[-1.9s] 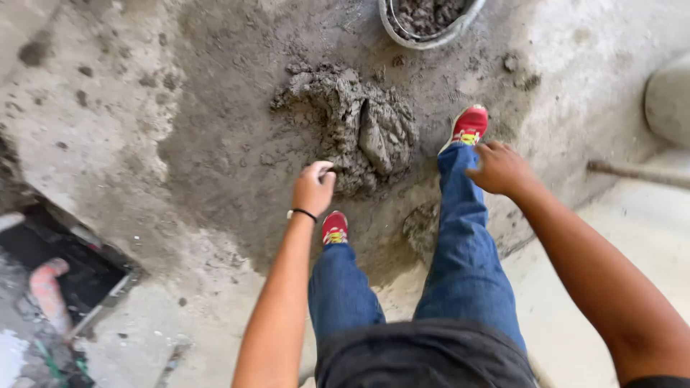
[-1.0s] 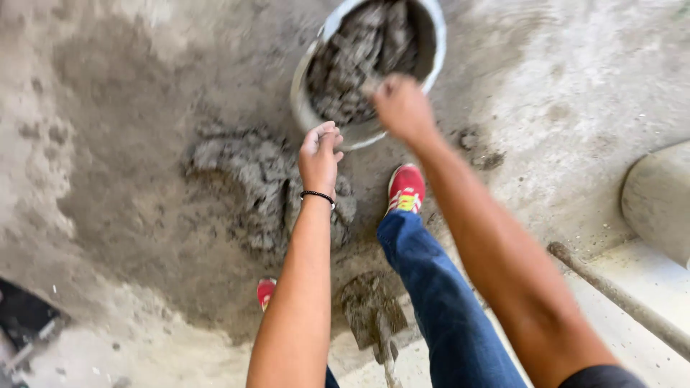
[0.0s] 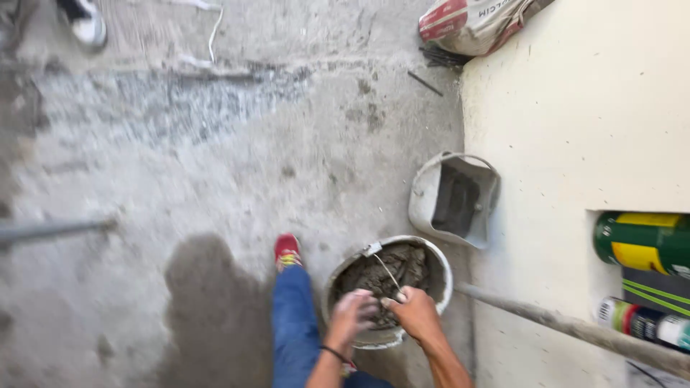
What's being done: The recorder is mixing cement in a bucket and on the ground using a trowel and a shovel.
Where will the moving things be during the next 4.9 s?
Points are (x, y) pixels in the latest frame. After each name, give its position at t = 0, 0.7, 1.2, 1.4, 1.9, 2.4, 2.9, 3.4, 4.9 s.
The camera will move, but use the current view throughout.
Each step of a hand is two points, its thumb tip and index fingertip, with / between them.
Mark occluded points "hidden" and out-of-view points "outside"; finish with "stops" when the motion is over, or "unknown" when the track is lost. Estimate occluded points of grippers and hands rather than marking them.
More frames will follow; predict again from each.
round cement bucket with wire handle: (388, 289) outside outside outside outside outside outside outside outside
left hand: (362, 299)/(371, 300) outside outside outside outside outside outside outside outside
right hand: (385, 307)/(398, 310) outside outside outside outside outside outside outside outside

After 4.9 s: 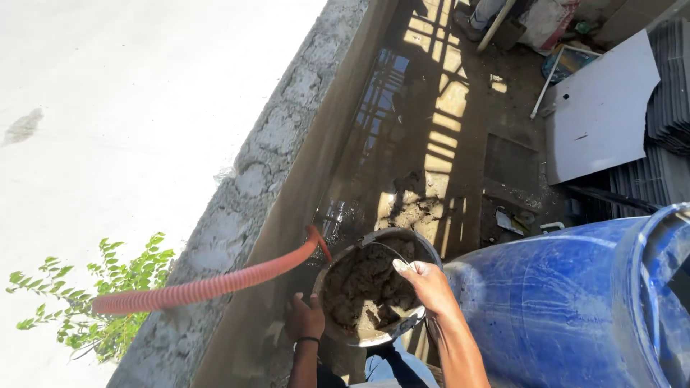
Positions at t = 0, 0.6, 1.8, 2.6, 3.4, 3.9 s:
round cement bucket with wire handle: (377, 287) (395, 247) (406, 215) (408, 205) (428, 213) (408, 208)
left hand: (314, 295)/(299, 294) (331, 294)/(332, 306) (388, 235)/(389, 239) (412, 205)/(406, 205) (408, 222)/(404, 222) (387, 219)/(384, 223)
right hand: (399, 268)/(413, 284) (402, 233)/(422, 241) (424, 226)/(427, 222) (415, 218)/(419, 216) (455, 211)/(454, 213) (425, 210)/(429, 218)

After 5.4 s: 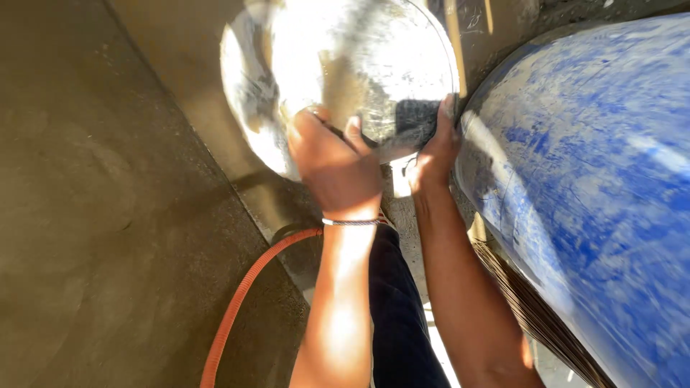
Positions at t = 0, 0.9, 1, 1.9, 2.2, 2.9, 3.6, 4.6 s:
round cement bucket with wire handle: (340, 81) (320, 138) (300, 226) outside outside outside outside outside
left hand: (350, 123)/(322, 118) (250, 241)/(265, 223) (261, 266)/(269, 245) outside outside outside outside outside
right hand: (447, 102)/(434, 101) (298, 245)/(310, 250) (293, 308)/(308, 313) outside outside outside outside outside

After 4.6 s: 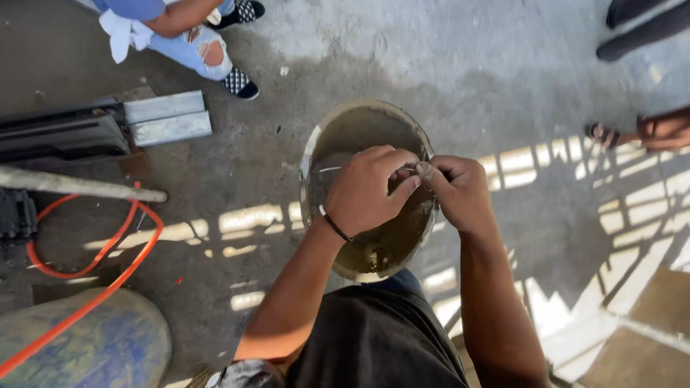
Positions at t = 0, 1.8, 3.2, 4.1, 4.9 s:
round cement bucket with wire handle: (369, 191) outside outside outside outside
left hand: (417, 180)/(413, 164) outside outside outside outside
right hand: (420, 167)/(418, 178) outside outside outside unknown

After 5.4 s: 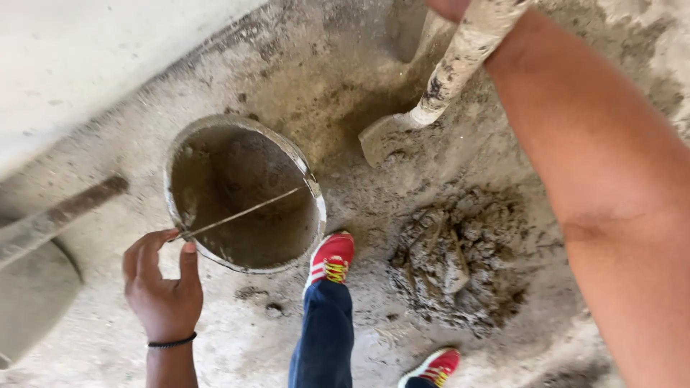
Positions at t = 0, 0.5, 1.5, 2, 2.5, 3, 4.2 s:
trowel with blue handle: hidden (475, 14) outside outside (424, 331) (485, 346) (340, 293)
left hand: (190, 241)/(173, 239) (112, 321)/(97, 325) outside outside outside outside outside

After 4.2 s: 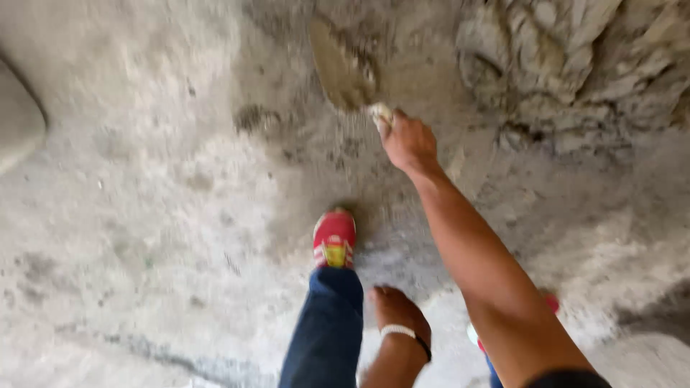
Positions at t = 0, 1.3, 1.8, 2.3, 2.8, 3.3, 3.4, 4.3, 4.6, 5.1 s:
trowel with blue handle: (372, 106) (587, 258) (627, 269) (633, 149) (646, 96) (620, 104) (646, 125) (593, 234) (627, 159) (618, 108)
left hand: (413, 316)/(394, 300) (440, 305)/(434, 293) outside/(615, 387) outside outside/(658, 292) (659, 263)/(641, 232) (663, 261)/(645, 232) outside/(689, 270) (680, 266)/(657, 258) (657, 266)/(634, 261)
right hand: (390, 124)/(403, 128) (575, 290)/(560, 282) (618, 278)/(613, 280) (632, 163)/(614, 173) (633, 139)/(655, 116) (614, 144)/(630, 122) (636, 165)/(652, 145) (567, 230)/(570, 232) (601, 185)/(611, 182) (608, 151)/(628, 131)

